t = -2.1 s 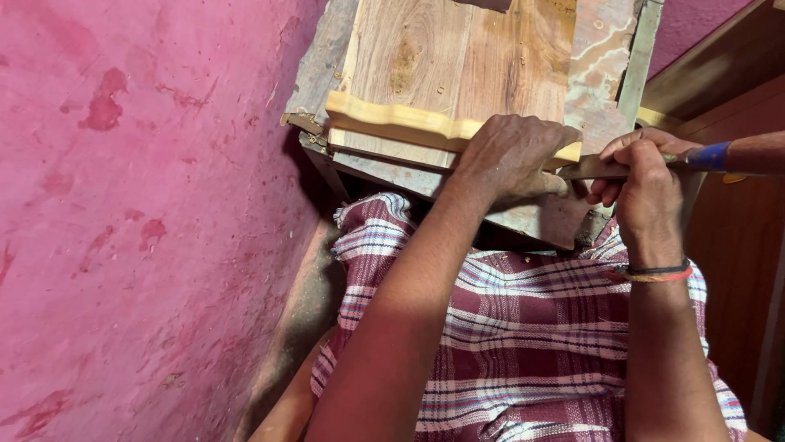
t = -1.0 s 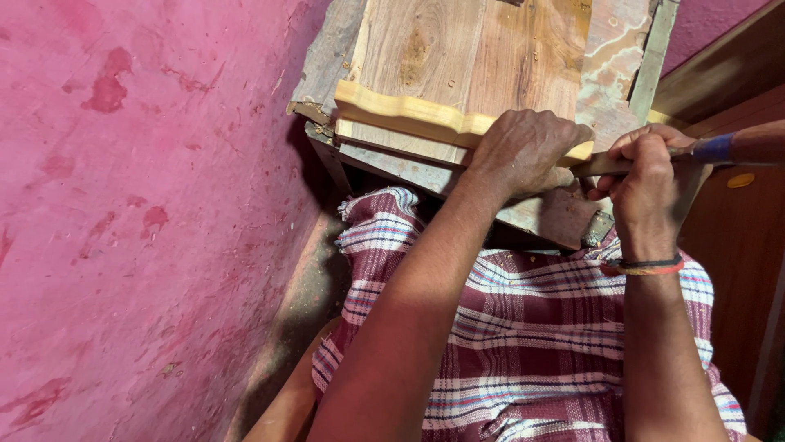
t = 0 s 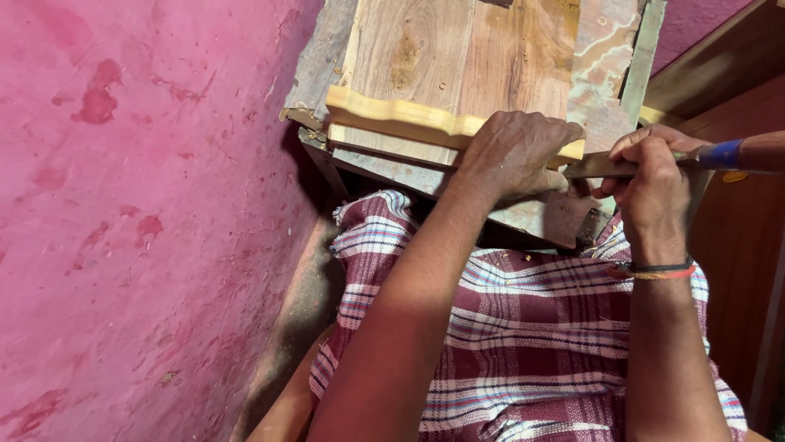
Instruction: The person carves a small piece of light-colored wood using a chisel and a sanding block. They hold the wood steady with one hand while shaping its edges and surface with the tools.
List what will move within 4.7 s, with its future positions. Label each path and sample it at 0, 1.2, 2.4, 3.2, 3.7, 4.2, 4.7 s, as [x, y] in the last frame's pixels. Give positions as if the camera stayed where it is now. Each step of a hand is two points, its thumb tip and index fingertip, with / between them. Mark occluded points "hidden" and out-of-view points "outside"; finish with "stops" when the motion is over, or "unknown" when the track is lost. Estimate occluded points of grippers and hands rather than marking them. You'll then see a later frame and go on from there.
wood-handled chisel with blue band: [706, 157] [695, 150] [697, 152] [695, 154] [680, 150] [717, 155] [702, 155]
left hand: [564, 193]/[576, 130] [561, 181]/[574, 137] [561, 178]/[575, 135] [562, 176]/[576, 140] [552, 160]/[570, 137] [567, 196]/[571, 137] [574, 193]/[574, 137]
right hand: [641, 147]/[617, 157] [634, 141]/[609, 156] [639, 145]/[613, 157] [634, 142]/[610, 161] [623, 136]/[600, 156] [650, 144]/[626, 156] [637, 143]/[614, 154]

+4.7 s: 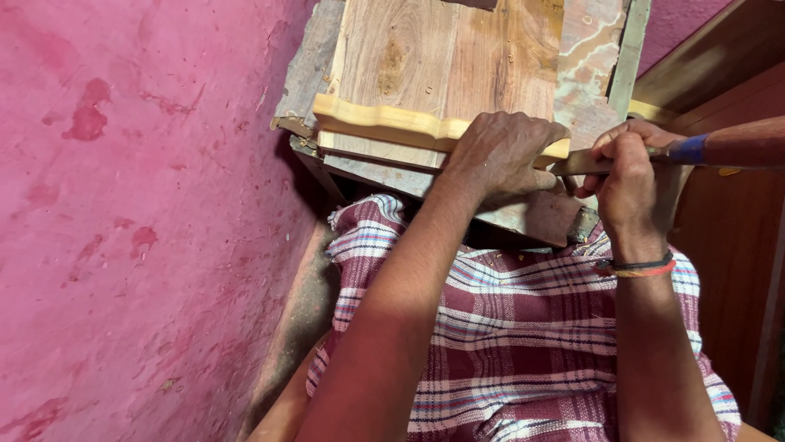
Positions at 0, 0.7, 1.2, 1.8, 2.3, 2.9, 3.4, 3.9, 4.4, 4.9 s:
wood-handled chisel with blue band: [683, 151] [660, 149] [672, 152] [739, 176] [751, 180] [725, 175] [690, 172] [678, 166] [674, 161] [674, 158]
left hand: [561, 192]/[559, 136] [546, 175]/[558, 141] [549, 179]/[559, 140] [540, 173]/[538, 141] [535, 177]/[542, 142] [541, 181]/[554, 136] [560, 193]/[565, 135] [556, 185]/[565, 136] [550, 187]/[560, 132] [547, 187]/[563, 141]
right hand: [620, 141]/[598, 152] [608, 141]/[582, 157] [627, 142]/[602, 159] [675, 154]/[642, 167] [672, 159]/[640, 160] [670, 149]/[617, 147] [638, 149]/[591, 152] [626, 146]/[590, 157] [619, 142]/[586, 153] [622, 142]/[591, 163]

